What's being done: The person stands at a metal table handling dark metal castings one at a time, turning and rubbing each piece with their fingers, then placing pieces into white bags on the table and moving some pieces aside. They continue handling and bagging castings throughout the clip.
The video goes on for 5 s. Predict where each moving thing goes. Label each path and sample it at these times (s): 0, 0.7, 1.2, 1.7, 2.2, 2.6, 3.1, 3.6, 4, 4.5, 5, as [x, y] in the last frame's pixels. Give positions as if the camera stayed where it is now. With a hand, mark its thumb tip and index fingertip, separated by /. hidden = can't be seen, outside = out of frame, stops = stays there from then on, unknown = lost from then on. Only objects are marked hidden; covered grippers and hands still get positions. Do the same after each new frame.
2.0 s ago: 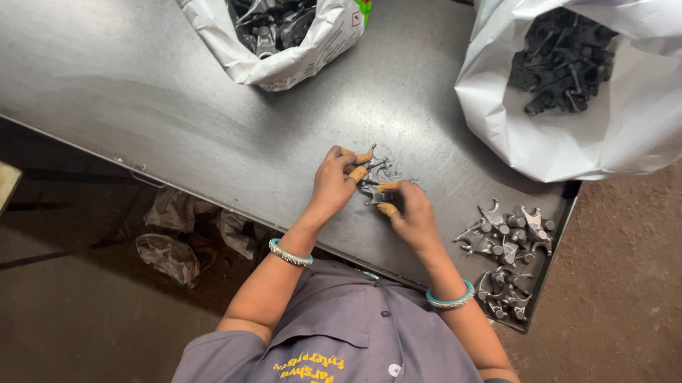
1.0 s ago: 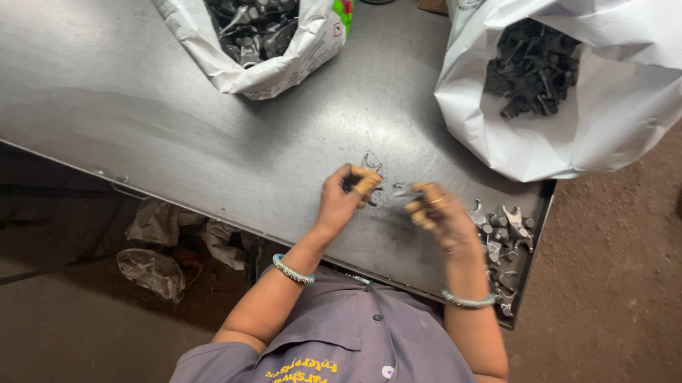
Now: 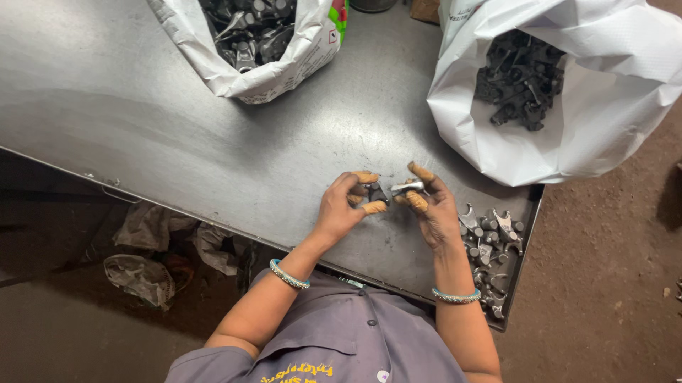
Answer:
dark forked metal casting: [407, 187] [397, 194] [411, 207] [536, 382] hidden hidden hidden hidden hidden hidden hidden
dark forked metal casting: [375, 194] [367, 195] [370, 197] [357, 183] [349, 184] [373, 193] [381, 206] [399, 219] [404, 225] [396, 220] [438, 228]
left hand: [382, 208]/[372, 181] [380, 193]/[382, 181] [388, 196]/[388, 198] [370, 199]/[364, 169] [355, 197]/[356, 174] [361, 197]/[381, 179] [365, 197]/[368, 177] [381, 218]/[384, 205] [371, 220]/[381, 212] [379, 220]/[376, 209] [386, 224]/[387, 207]
right hand: [408, 195]/[413, 170] [396, 200]/[399, 174] [423, 205]/[422, 204] [542, 377]/outside outside [446, 235]/[456, 218] [377, 214]/[390, 194] [415, 210]/[400, 204] [418, 215]/[414, 205] [400, 229]/[404, 207] [442, 230]/[442, 219]

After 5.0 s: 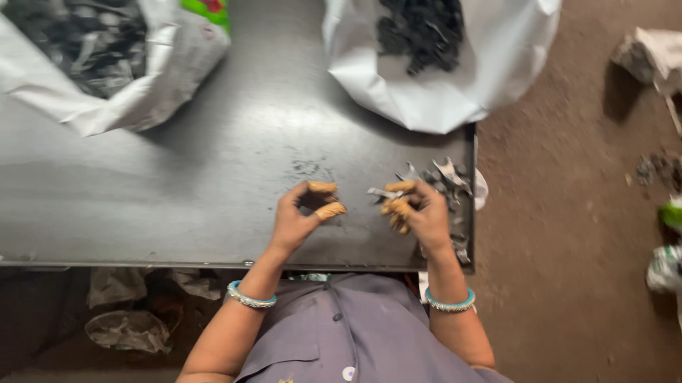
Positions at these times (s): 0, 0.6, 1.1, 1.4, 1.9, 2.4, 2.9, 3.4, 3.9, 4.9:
pile of forked metal castings: [441, 183] [441, 183] [441, 183] [441, 183] [427, 192] [379, 186] [332, 199] [332, 198] stops
dark forked metal casting: hidden hidden hidden hidden hidden [187, 204] [187, 204] [187, 204] [187, 204] [140, 161]
dark forked metal casting: hidden hidden hidden hidden hidden [103, 161] [103, 161] [103, 161] [103, 161] [144, 149]
dark forked metal casting: hidden hidden hidden hidden hidden [50, 143] [50, 143] [50, 143] [50, 143] [131, 145]
dark forked metal casting: hidden hidden hidden hidden hidden [39, 112] [39, 112] [39, 112] [39, 112] [129, 136]
left hand: [336, 208]/[332, 190] [329, 210]/[324, 193] [348, 227]/[340, 215] [350, 243]/[349, 232] [350, 243]/[348, 232] [356, 239]/[335, 198] [315, 241]/[294, 183] [300, 229]/[277, 172] [232, 197]/[157, 157] [179, 166]/[126, 112]
right hand: [391, 196]/[390, 185] [525, 183]/[533, 190] [433, 174]/[434, 163] [499, 184]/[498, 162] [429, 223]/[445, 165] [389, 202]/[385, 151] [371, 191]/[375, 164] [406, 232]/[405, 218] [351, 225]/[348, 155] [353, 219]/[348, 167]

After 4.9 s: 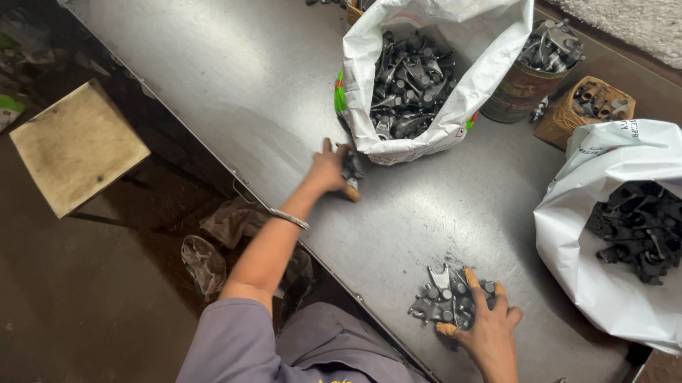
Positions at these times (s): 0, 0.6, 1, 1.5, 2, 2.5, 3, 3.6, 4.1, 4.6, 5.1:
pile of forked metal castings: [450, 297] [455, 297] [432, 289] [347, 219] [291, 34] outside hidden hidden hidden hidden hidden
dark forked metal casting: [353, 177] [483, 220] [486, 219] [486, 219] [486, 219] [486, 219] [479, 221] [449, 316] stops
dark forked metal casting: [351, 168] [482, 215] [477, 213] [477, 213] [477, 213] [477, 213] [480, 215] [442, 298] [439, 294] [447, 296] [447, 296]
dark forked metal casting: [348, 162] [485, 211] hidden hidden hidden hidden [478, 211] [441, 281] stops
dark forked metal casting: [347, 154] [483, 207] [471, 192] [471, 192] [471, 192] [471, 192] [480, 206] [452, 268] stops
left hand: [354, 191]/[354, 138] [490, 240]/[487, 180] [404, 313]/[422, 248] [337, 241]/[336, 200] [313, 62]/[295, 28] [327, 148]/[322, 134] [455, 230]/[486, 187] [427, 272]/[453, 258] [423, 286]/[424, 277] [435, 304]/[441, 293] [430, 303]/[432, 296]
right hand: [448, 333]/[476, 287] [454, 344]/[478, 282] [432, 328]/[447, 266] [353, 248]/[353, 196] [305, 114]/[298, 97] [431, 246]/[428, 232] [467, 230]/[490, 195] [439, 330]/[469, 309] [443, 330]/[460, 317] [468, 324]/[451, 306] [467, 323]/[442, 315]

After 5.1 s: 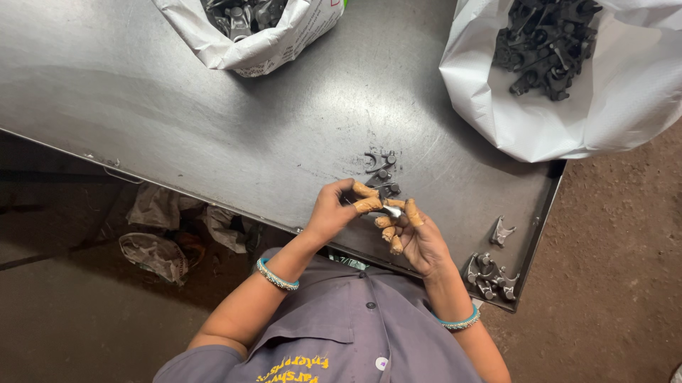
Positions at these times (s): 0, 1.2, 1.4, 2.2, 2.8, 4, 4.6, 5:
dark forked metal casting: [378, 179] hidden hidden [371, 181] [384, 161] [347, 163] [365, 169] [366, 173]
dark forked metal casting: [379, 162] [379, 162] [379, 162] [384, 159] [420, 157] [407, 157] [402, 175] [405, 178]
left hand: [373, 202]/[373, 194] [379, 178]/[381, 171] [381, 175]/[382, 173] [371, 193]/[365, 167] [400, 166]/[402, 143] [362, 165]/[362, 146] [386, 169]/[384, 164] [385, 172]/[386, 169]
right hand: [412, 205]/[390, 207] [416, 187]/[403, 174] [417, 178]/[400, 177] [393, 170]/[386, 150] [441, 162]/[431, 144] [403, 165]/[413, 148] [423, 169]/[408, 164] [421, 166]/[411, 166]

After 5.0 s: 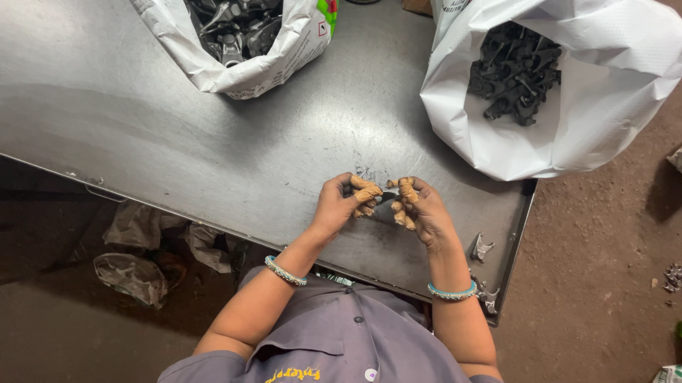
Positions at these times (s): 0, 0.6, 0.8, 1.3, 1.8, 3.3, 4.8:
dark forked metal casting: [352, 191] [356, 195] [360, 199] [365, 193] [351, 182] [395, 219] hidden
dark forked metal casting: [390, 196] [395, 198] [397, 202] [561, 302] outside hidden hidden
left hand: [371, 190]/[371, 188] [374, 192]/[375, 190] [380, 200]/[379, 198] [385, 200]/[388, 190] [370, 186]/[371, 179] [375, 209]/[374, 205] [200, 138]/[137, 88]
right hand: [405, 185]/[395, 185] [407, 186]/[394, 194] [410, 192]/[394, 199] [560, 288]/[561, 295] outside [416, 211]/[396, 202] [341, 159]/[339, 129]

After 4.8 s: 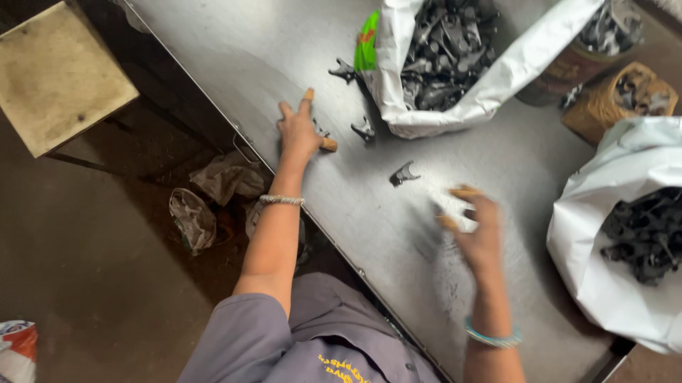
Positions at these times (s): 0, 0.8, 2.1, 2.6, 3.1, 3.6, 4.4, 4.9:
dark forked metal casting: [403, 174] [432, 244] [470, 284] [464, 280] [466, 285] [461, 288] [453, 297] [449, 294]
dark forked metal casting: [320, 131] [358, 151] [459, 246] stops
dark forked metal casting: [343, 71] [372, 134] [442, 227] stops
dark forked metal casting: [364, 131] [370, 147] [459, 246] stops
left hand: [330, 143]/[310, 86] [350, 154]/[372, 115] [449, 281]/[451, 259] [441, 269]/[443, 252] [440, 267]/[444, 256] [440, 272]/[444, 260] [441, 294]/[445, 286] [436, 295]/[440, 286]
right hand: [441, 220]/[455, 194] [420, 247]/[428, 230] [477, 296]/[491, 272] [473, 294]/[482, 269] [467, 295]/[477, 281] [464, 299]/[476, 287] [457, 322]/[460, 328] [458, 314]/[462, 318]

